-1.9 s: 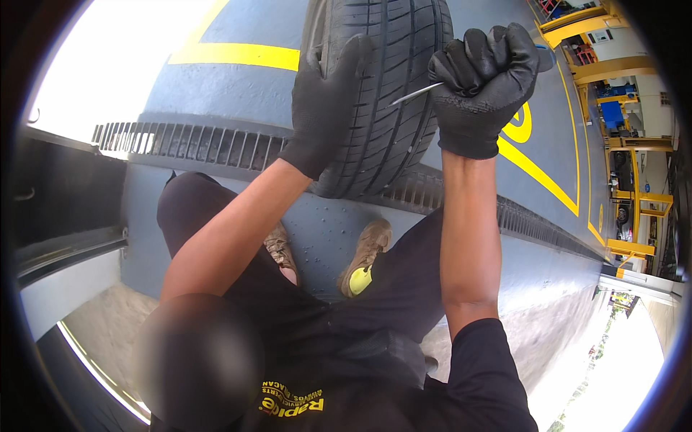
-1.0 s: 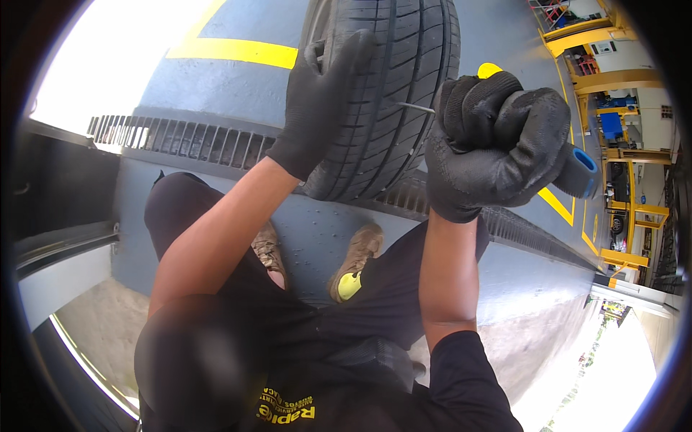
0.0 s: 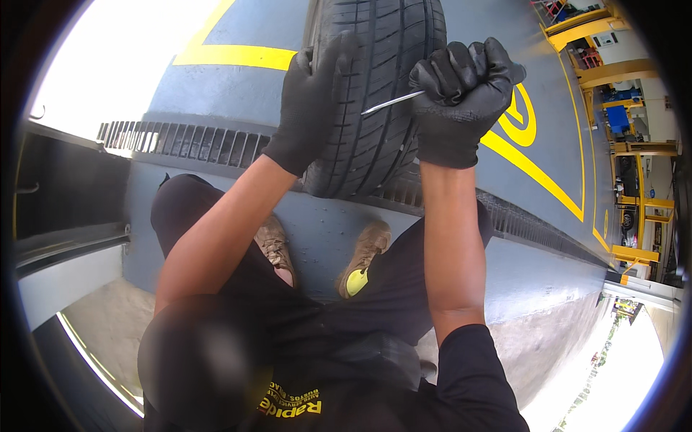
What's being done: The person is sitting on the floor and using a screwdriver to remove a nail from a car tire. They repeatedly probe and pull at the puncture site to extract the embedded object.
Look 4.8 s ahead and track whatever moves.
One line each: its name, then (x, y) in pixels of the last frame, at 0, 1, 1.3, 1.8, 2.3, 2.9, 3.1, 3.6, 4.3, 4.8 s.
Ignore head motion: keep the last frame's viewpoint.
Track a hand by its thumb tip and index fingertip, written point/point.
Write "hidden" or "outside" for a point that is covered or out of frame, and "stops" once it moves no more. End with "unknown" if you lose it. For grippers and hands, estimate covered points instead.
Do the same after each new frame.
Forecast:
black car tire: (374, 92) (368, 98) (364, 102) (362, 92) (361, 100) (359, 95) (360, 97) (361, 96) (358, 93) (367, 58)
screwdriver with black and blue handle: (443, 86) (473, 132) (449, 97) (484, 121) (472, 96) (479, 103) (462, 101) (450, 87) (423, 105) (525, 101)
left hand: (341, 45)/(341, 55) (346, 46)/(342, 45) (341, 50)/(347, 32) (346, 2)/(367, 19) (346, 8)/(367, 30) (336, 30)/(336, 23) (339, 44)/(336, 19) (330, 35)/(336, 30) (327, 43)/(336, 29) (323, 34)/(314, 24)
right hand: (495, 45)/(486, 83) (526, 116)/(492, 136) (490, 57)/(468, 92) (546, 103)/(509, 126) (528, 60)/(502, 93) (525, 57)/(503, 91) (523, 35)/(496, 70) (512, 22)/outside (487, 14)/(456, 42) (583, 120)/(585, 114)

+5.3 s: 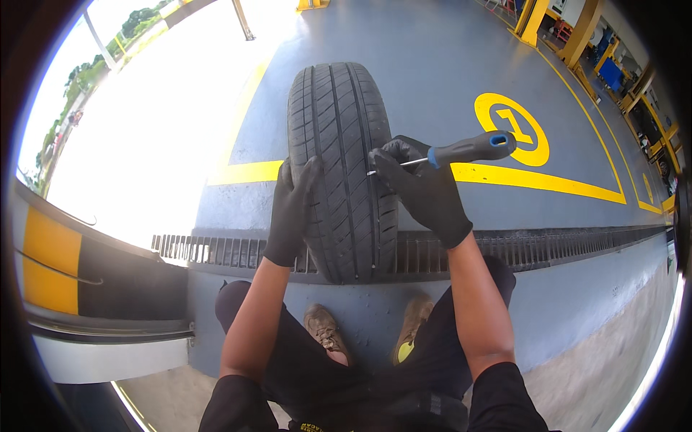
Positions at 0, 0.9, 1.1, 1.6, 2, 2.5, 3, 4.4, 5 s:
black car tire: (343, 164) (346, 164) (344, 165) (346, 167) (346, 168) (353, 168) (361, 169) (346, 176) (344, 176)
screwdriver with black and blue handle: (443, 156) (452, 181) (459, 179) (444, 202) (471, 160) (467, 141) (471, 131) (437, 151) (439, 155)
left hand: (317, 166)/(315, 158) (318, 165)/(316, 155) (315, 165)/(313, 156) (315, 164)/(313, 155) (310, 164)/(304, 154) (321, 178)/(306, 160) (328, 177)/(307, 142) (338, 162)/(309, 121) (300, 156)/(310, 131)
right hand: (377, 158)/(383, 168) (391, 146)/(395, 157) (395, 153)/(401, 159) (385, 177)/(400, 180) (423, 129)/(416, 150) (435, 112)/(418, 134) (434, 113)/(426, 142) (470, 122)/(463, 149) (462, 127)/(460, 149)

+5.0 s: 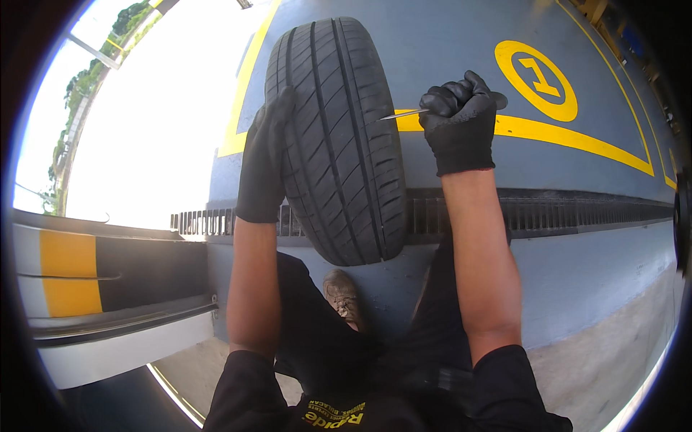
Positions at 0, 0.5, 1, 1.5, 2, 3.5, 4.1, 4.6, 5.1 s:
screwdriver with black and blue handle: (446, 106) (431, 108) (451, 108) (422, 105) (457, 105) (457, 112) (460, 119) (442, 120) (433, 125)
left hand: (283, 120)/(292, 92) (287, 101)/(294, 96) (286, 110)/(290, 98) (283, 108)/(291, 97) (276, 102)/(292, 95) (277, 100)/(290, 96) (288, 109)/(290, 95) (282, 119)/(290, 96) (274, 127)/(274, 98)
right hand: (470, 74)/(470, 99) (459, 75)/(456, 104) (483, 76)/(479, 106) (444, 73)/(449, 100) (478, 65)/(482, 98) (482, 66)/(485, 107) (483, 74)/(484, 111) (469, 78)/(470, 112) (462, 77)/(460, 118)

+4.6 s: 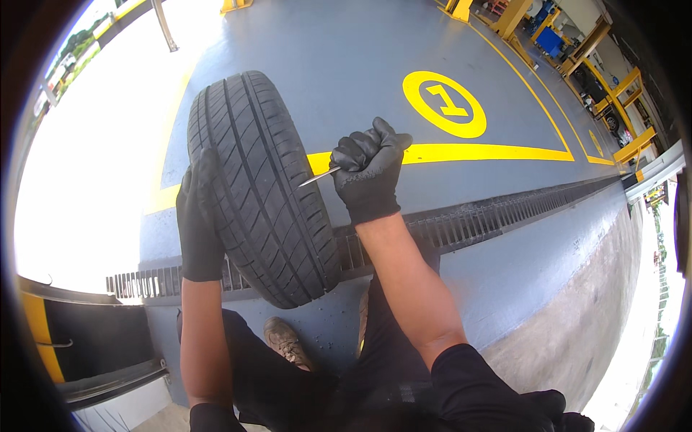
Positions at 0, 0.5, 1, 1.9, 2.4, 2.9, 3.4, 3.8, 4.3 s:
screwdriver with black and blue handle: (357, 161) (349, 167) (375, 157) (363, 137) (370, 136) (342, 146) (363, 139) (366, 132) (340, 139)
left hand: (212, 173)/(217, 149) (204, 181)/(202, 152) (202, 162)/(217, 151) (214, 181)/(204, 151) (198, 165)/(213, 154) (200, 167)/(214, 158) (201, 163)/(210, 153) (200, 161)/(214, 155) (200, 163)/(216, 162)
right hand: (380, 119)/(382, 150) (374, 120)/(373, 157) (403, 111)/(400, 148) (386, 92)/(386, 128) (395, 95)/(392, 128) (357, 104)/(361, 130) (391, 99)/(388, 132) (391, 84)/(389, 120) (351, 101)/(358, 130)

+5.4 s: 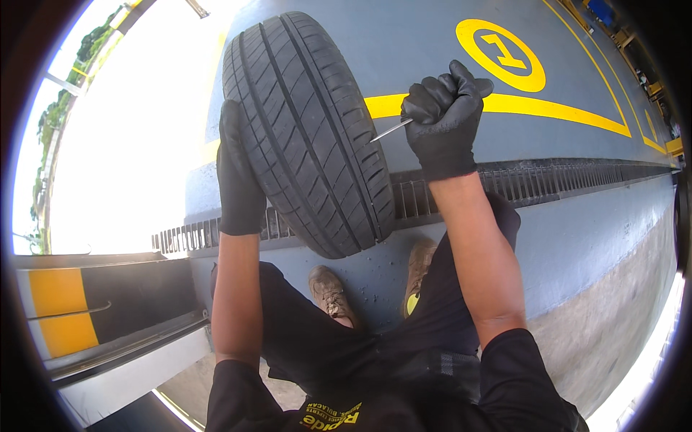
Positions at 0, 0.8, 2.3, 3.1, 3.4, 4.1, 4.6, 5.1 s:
black car tire: (309, 132) (311, 132) (306, 138) (309, 139) (311, 138) (315, 142) (317, 142) (325, 144)
screwdriver with black and blue handle: (435, 109) (401, 107) (430, 126) (430, 130) (416, 136) (438, 127) (440, 124) (417, 123)
left hand: (254, 127)/(241, 101) (240, 113)/(254, 99) (231, 103)/(246, 100) (245, 110)/(241, 94) (243, 115)/(253, 107) (267, 126)/(252, 93) (274, 125)/(258, 91) (286, 127)/(272, 97)
right hand: (453, 64)/(458, 101) (417, 60)/(426, 93) (447, 79)/(454, 113) (448, 88)/(451, 119) (436, 95)/(438, 128) (460, 75)/(462, 119) (463, 71)/(463, 113) (418, 72)/(437, 106)

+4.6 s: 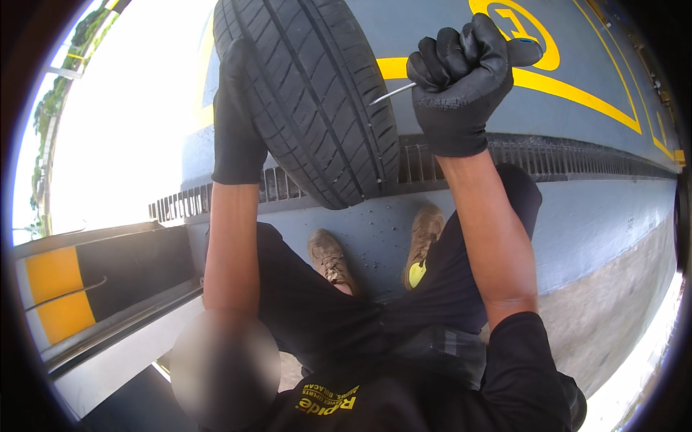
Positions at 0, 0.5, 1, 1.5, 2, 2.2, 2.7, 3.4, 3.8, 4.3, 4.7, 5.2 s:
black car tire: (314, 92) (322, 95) (321, 99) (312, 100) (318, 105) (318, 107) (325, 121) (333, 130) (330, 129) (327, 129) (320, 145) (349, 122)
screwdriver with black and blue handle: (452, 72) (425, 75) (462, 62) (442, 62) (429, 64) (399, 62) (392, 69) (399, 61) (371, 63) (357, 69) (340, 90) (455, 70)
left hand: (266, 75)/(250, 41) (280, 76)/(266, 46) (257, 59)/(264, 42) (275, 80)/(249, 44) (280, 85)/(258, 44) (276, 82)/(249, 45) (278, 79)/(258, 46) (264, 65)/(251, 34) (265, 71)/(253, 37) (252, 56)/(262, 35) (258, 43)/(293, 25) (300, 47)/(303, 19)
right hand: (477, 19)/(477, 63) (427, 22)/(447, 59) (481, 1)/(485, 37) (461, 4)/(465, 40) (414, 8)/(413, 36) (364, 9)/(332, 22) (357, 69)/(394, 96) outside outside outside outside/(332, 45) outside

